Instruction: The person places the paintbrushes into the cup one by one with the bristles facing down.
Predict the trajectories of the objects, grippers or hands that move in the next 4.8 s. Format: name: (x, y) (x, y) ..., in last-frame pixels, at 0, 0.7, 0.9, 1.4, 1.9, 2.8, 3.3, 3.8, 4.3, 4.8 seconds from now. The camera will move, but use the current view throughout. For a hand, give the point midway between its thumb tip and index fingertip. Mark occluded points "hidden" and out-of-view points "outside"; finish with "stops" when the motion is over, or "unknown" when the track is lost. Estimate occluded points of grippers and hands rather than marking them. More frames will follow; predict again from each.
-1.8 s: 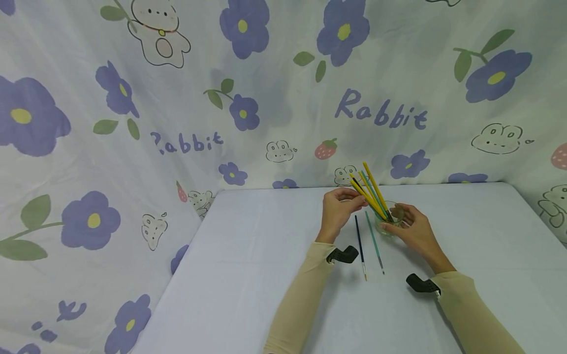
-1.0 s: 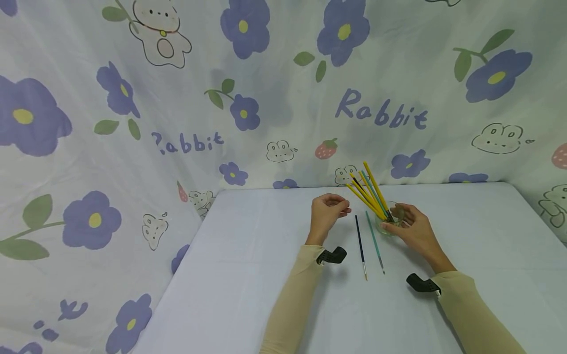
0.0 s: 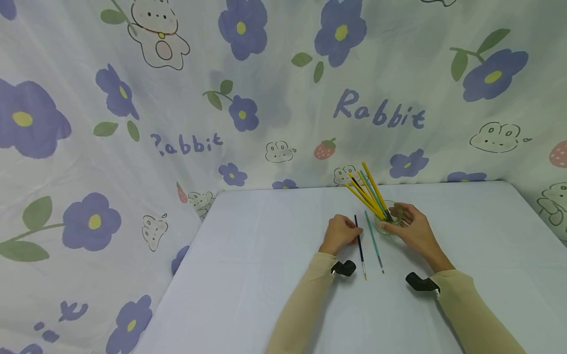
dark blue paintbrush: (360, 245) (348, 249) (348, 251) (346, 234) (345, 220) (350, 206) (354, 198) (361, 196) (366, 199) (369, 202)
left hand: (351, 233) (342, 240) (342, 243) (334, 222) (330, 214) (335, 201) (340, 196) (346, 193) (353, 195) (357, 198)

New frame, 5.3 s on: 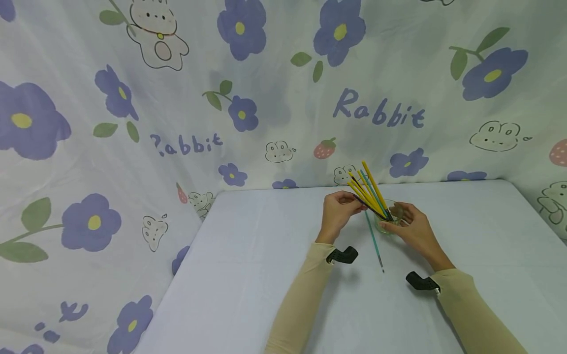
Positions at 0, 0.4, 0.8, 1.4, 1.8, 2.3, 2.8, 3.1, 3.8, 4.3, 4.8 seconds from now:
teal paintbrush: (374, 241) (374, 241) (374, 241) (375, 242) (365, 244) (354, 247) (350, 235) (352, 230) (351, 220) (352, 211) (355, 203)
left hand: (354, 201) (349, 207) (349, 218) (363, 229) (355, 234) (347, 237) (336, 223) (336, 221) (334, 214) (334, 206) (339, 200)

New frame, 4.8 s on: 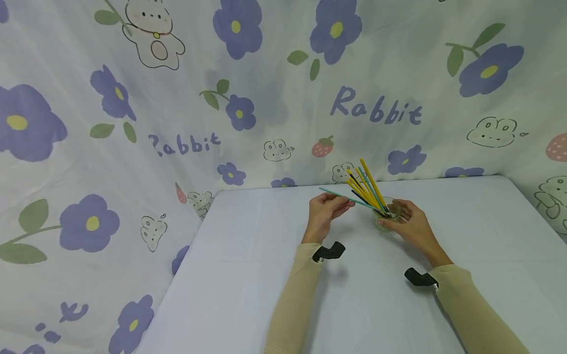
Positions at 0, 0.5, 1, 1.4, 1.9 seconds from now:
teal paintbrush: (353, 201) (358, 195) (363, 195) (367, 196) (372, 198)
left hand: (338, 198) (344, 192) (348, 189) (353, 191) (358, 195)

